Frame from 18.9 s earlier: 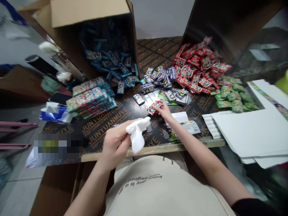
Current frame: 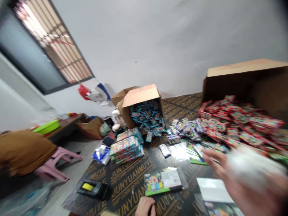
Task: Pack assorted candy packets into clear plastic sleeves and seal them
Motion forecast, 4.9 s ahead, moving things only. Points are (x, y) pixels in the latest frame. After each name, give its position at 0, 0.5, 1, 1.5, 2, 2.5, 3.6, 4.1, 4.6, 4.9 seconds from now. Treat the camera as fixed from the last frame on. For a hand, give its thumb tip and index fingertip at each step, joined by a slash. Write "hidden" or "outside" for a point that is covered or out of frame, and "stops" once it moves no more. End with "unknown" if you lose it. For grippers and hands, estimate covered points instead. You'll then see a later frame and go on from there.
clear sleeve with green printed card: (163, 181) (169, 182) (175, 182) (156, 180) (162, 183) (163, 184) (156, 184) stops
green candy packets: hidden hidden hidden hidden (287, 155) (285, 161) (176, 181) (184, 184) (176, 198) (182, 215)
purple candy packets: hidden (201, 149) (201, 149) (199, 153) (189, 158) stops

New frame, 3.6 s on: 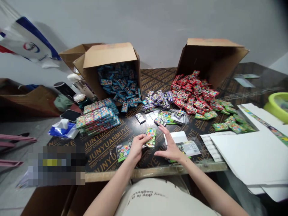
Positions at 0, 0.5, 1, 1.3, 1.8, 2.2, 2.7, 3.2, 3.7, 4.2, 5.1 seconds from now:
clear sleeve with green printed card: (127, 149) (127, 149) (127, 149) (127, 149) (139, 146) (141, 139) (152, 150) (154, 151) (155, 150) (157, 149) (145, 145)
green candy packets: (151, 137) (157, 138) (149, 148) (153, 157) (158, 139) (151, 133) (151, 135) hidden hidden hidden hidden
left hand: (152, 138)/(151, 140) (151, 143)/(151, 143) (146, 141)/(144, 141) (150, 147)/(150, 146) (140, 154)/(139, 135) (144, 150)/(139, 130) (145, 133)/(148, 133) (151, 135)/(150, 134) (151, 135)/(150, 137) (153, 138)/(152, 139) (136, 133)/(135, 133)
right hand: (157, 151)/(158, 129) (155, 149)/(159, 129) (154, 159)/(154, 141) (154, 165)/(150, 145) (157, 148)/(159, 131) (156, 143)/(159, 124) (158, 130)/(160, 122) (159, 134)/(157, 133) (157, 134)/(157, 135) (161, 136)/(158, 136) (174, 132)/(173, 128)

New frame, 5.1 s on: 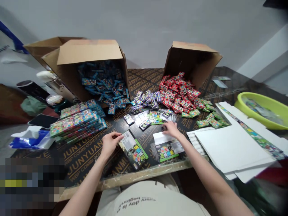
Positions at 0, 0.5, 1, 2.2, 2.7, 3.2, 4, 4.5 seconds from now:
clear sleeve with green printed card: (133, 149) (127, 146) stops
folded white label sheet: (162, 137) (159, 138) (155, 137) (156, 150) (152, 151) (152, 151) (164, 157) (165, 146)
clear sleeve with green printed card: (170, 150) (170, 150) (170, 150) (170, 150) (170, 150) (170, 150) (180, 137) (185, 131)
left hand: (124, 137)/(123, 137) (157, 137)/(156, 132) (154, 139)/(146, 125) (158, 147)/(155, 149) (156, 144)/(154, 148) (152, 144)/(150, 147) (148, 141)/(148, 140) (155, 135)/(156, 136)
right hand: (163, 132)/(162, 129) (170, 140)/(169, 144) (166, 137)/(165, 126) (164, 141)/(163, 141) (162, 142)/(158, 140) (160, 142)/(158, 126) (167, 141)/(163, 132) (190, 123)/(201, 114)

